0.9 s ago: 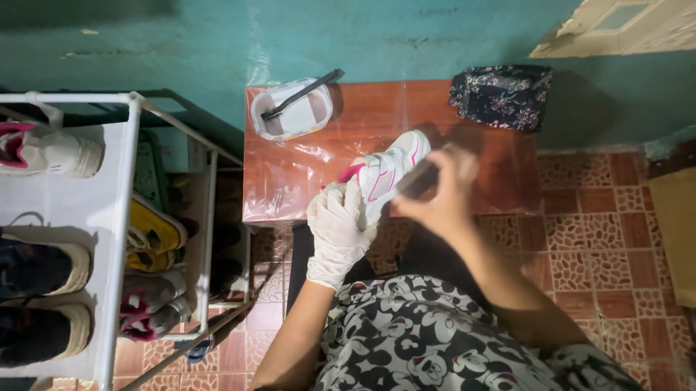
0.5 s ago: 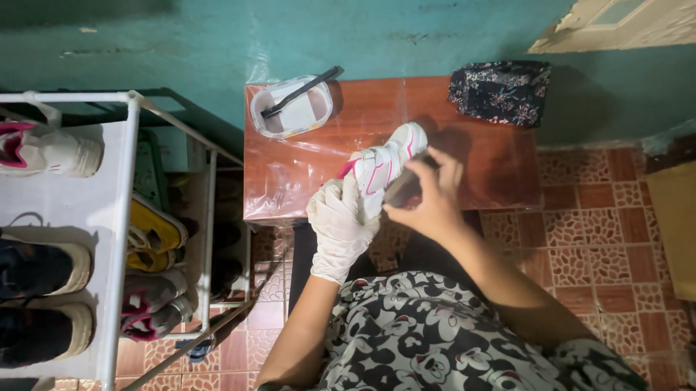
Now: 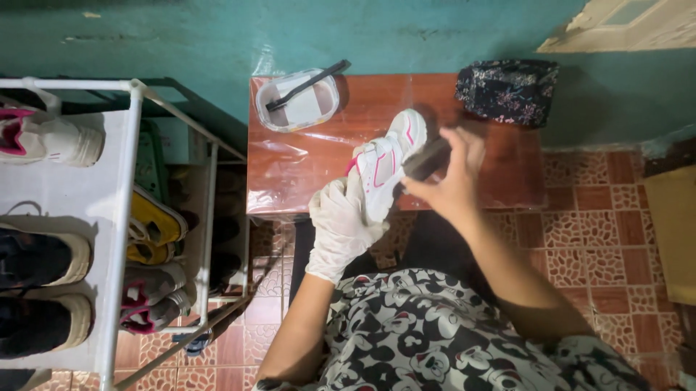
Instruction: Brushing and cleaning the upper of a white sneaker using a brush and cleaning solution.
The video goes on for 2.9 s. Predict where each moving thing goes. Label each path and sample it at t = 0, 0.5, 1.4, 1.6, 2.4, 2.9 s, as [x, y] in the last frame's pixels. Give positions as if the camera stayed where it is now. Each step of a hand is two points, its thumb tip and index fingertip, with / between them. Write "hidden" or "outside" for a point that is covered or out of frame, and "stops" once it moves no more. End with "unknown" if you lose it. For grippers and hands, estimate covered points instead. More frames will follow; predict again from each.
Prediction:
white sneaker with pink trim: [384, 164] [385, 159] [391, 163] [390, 162] [411, 178] [415, 176]
dark block-shaped shoe brush: [426, 160] [398, 183] [413, 179] [421, 165] [469, 148] [481, 136]
left hand: [382, 228]/[356, 167] [380, 218]/[355, 163] [383, 222]/[365, 168] [382, 225]/[365, 168] [401, 206]/[404, 187] [390, 208]/[399, 183]
right hand: [404, 187]/[441, 132] [384, 211]/[396, 164] [397, 200]/[418, 151] [402, 189]/[430, 138] [449, 177]/[505, 113] [468, 148]/[514, 102]

